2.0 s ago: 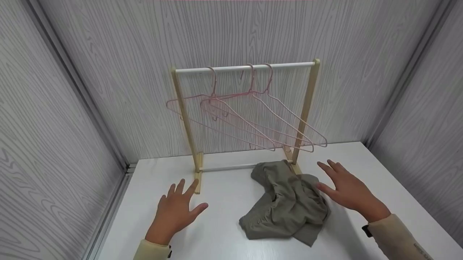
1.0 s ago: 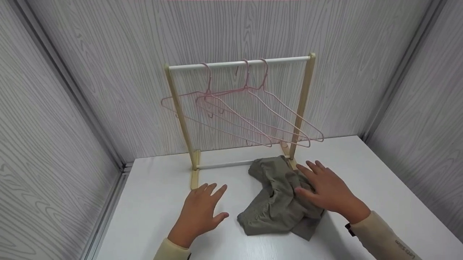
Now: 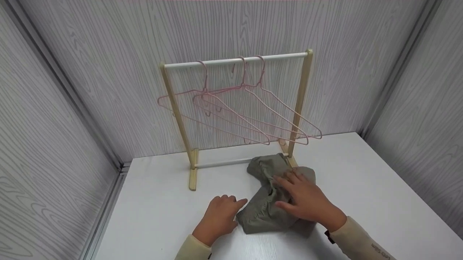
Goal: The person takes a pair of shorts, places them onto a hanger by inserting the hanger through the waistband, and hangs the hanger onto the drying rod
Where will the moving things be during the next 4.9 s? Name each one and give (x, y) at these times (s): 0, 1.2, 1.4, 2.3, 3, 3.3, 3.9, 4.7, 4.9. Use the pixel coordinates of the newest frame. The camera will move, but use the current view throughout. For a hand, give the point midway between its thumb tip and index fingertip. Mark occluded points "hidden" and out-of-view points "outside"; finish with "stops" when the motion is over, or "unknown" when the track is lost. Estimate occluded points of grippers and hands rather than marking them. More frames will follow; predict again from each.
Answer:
olive drawstring shorts: (278, 197) (279, 199) (278, 199) (283, 192) (288, 193) (289, 193) (278, 191) (264, 212) (264, 214)
left hand: (238, 208) (240, 215) (238, 217) (240, 205) (245, 202) (244, 201) (247, 201) (241, 193) (239, 194)
right hand: (272, 186) (275, 195) (275, 196) (258, 200) (258, 209) (261, 205) (264, 193) (263, 185) (264, 183)

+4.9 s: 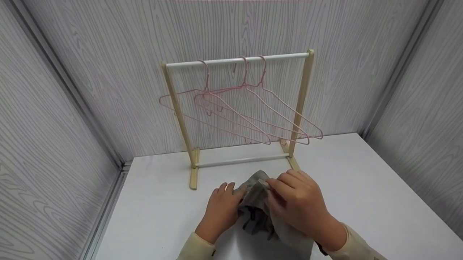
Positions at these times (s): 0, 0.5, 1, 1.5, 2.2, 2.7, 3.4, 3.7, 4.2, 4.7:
olive drawstring shorts: (265, 213) (269, 218) (269, 216) (270, 210) (267, 208) (263, 205) (255, 204) (255, 205) stops
left hand: (240, 193) (237, 196) (234, 197) (220, 192) (204, 185) (198, 182) (184, 175) (184, 177) (188, 187) (187, 182)
right hand: (264, 182) (266, 178) (273, 172) (285, 163) (298, 156) (304, 151) (304, 147) (302, 153) (300, 165) (303, 162)

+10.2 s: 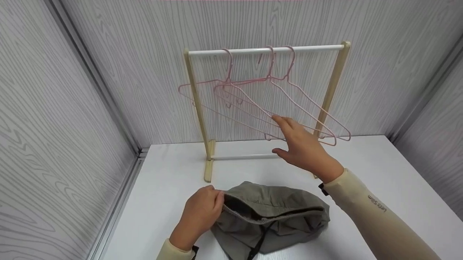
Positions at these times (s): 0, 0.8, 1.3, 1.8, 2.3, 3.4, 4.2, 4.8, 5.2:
olive drawstring shorts: (269, 220) (269, 220) (269, 221) (269, 221) (269, 221) (268, 222) (266, 221) (261, 220) (257, 220)
pink wire hanger: (229, 102) (229, 102) (228, 101) (228, 103) (230, 101) (253, 104) (276, 129) (300, 166) (302, 180)
left hand: (218, 197) (218, 198) (217, 198) (217, 198) (216, 198) (215, 197) (212, 196) (206, 193) (203, 192)
right hand: (269, 131) (267, 122) (266, 120) (265, 118) (268, 115) (306, 122) (342, 150) (368, 183) (374, 193)

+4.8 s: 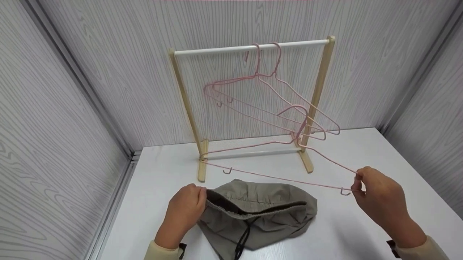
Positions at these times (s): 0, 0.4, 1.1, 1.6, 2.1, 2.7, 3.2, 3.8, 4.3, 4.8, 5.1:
olive drawstring shorts: (255, 217) (252, 218) (249, 218) (252, 219) (253, 220) (252, 220) (249, 218) (241, 217) (235, 216) (228, 212) (226, 211)
pink wire hanger: (291, 162) (293, 176) (290, 190) (280, 195) (271, 198) (262, 195) (257, 191) (250, 187) (243, 184) (240, 180) (239, 178)
left hand: (199, 193) (196, 192) (195, 192) (198, 192) (205, 194) (214, 189) (219, 182) (223, 176) (221, 167) (218, 161) (215, 159)
right hand: (358, 176) (364, 185) (361, 197) (351, 200) (341, 200) (330, 195) (325, 192) (316, 185) (306, 177) (300, 175) (298, 174)

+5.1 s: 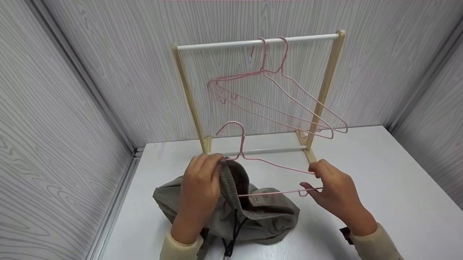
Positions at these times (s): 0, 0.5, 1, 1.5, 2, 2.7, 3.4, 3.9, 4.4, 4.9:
olive drawstring shorts: (229, 211) (226, 210) (227, 210) (224, 210) (225, 210) (229, 208) (236, 204) (242, 206) (246, 206) (245, 210)
pink wire hanger: (243, 177) (240, 175) (241, 175) (239, 174) (242, 176) (240, 175) (241, 175) (245, 177) (249, 181) (254, 188)
left hand: (219, 158) (215, 157) (217, 156) (215, 156) (217, 157) (216, 157) (219, 158) (224, 161) (228, 164) (234, 167)
right hand: (303, 174) (307, 175) (289, 195) (282, 206) (279, 206) (295, 192) (315, 180) (321, 177) (326, 173) (310, 173)

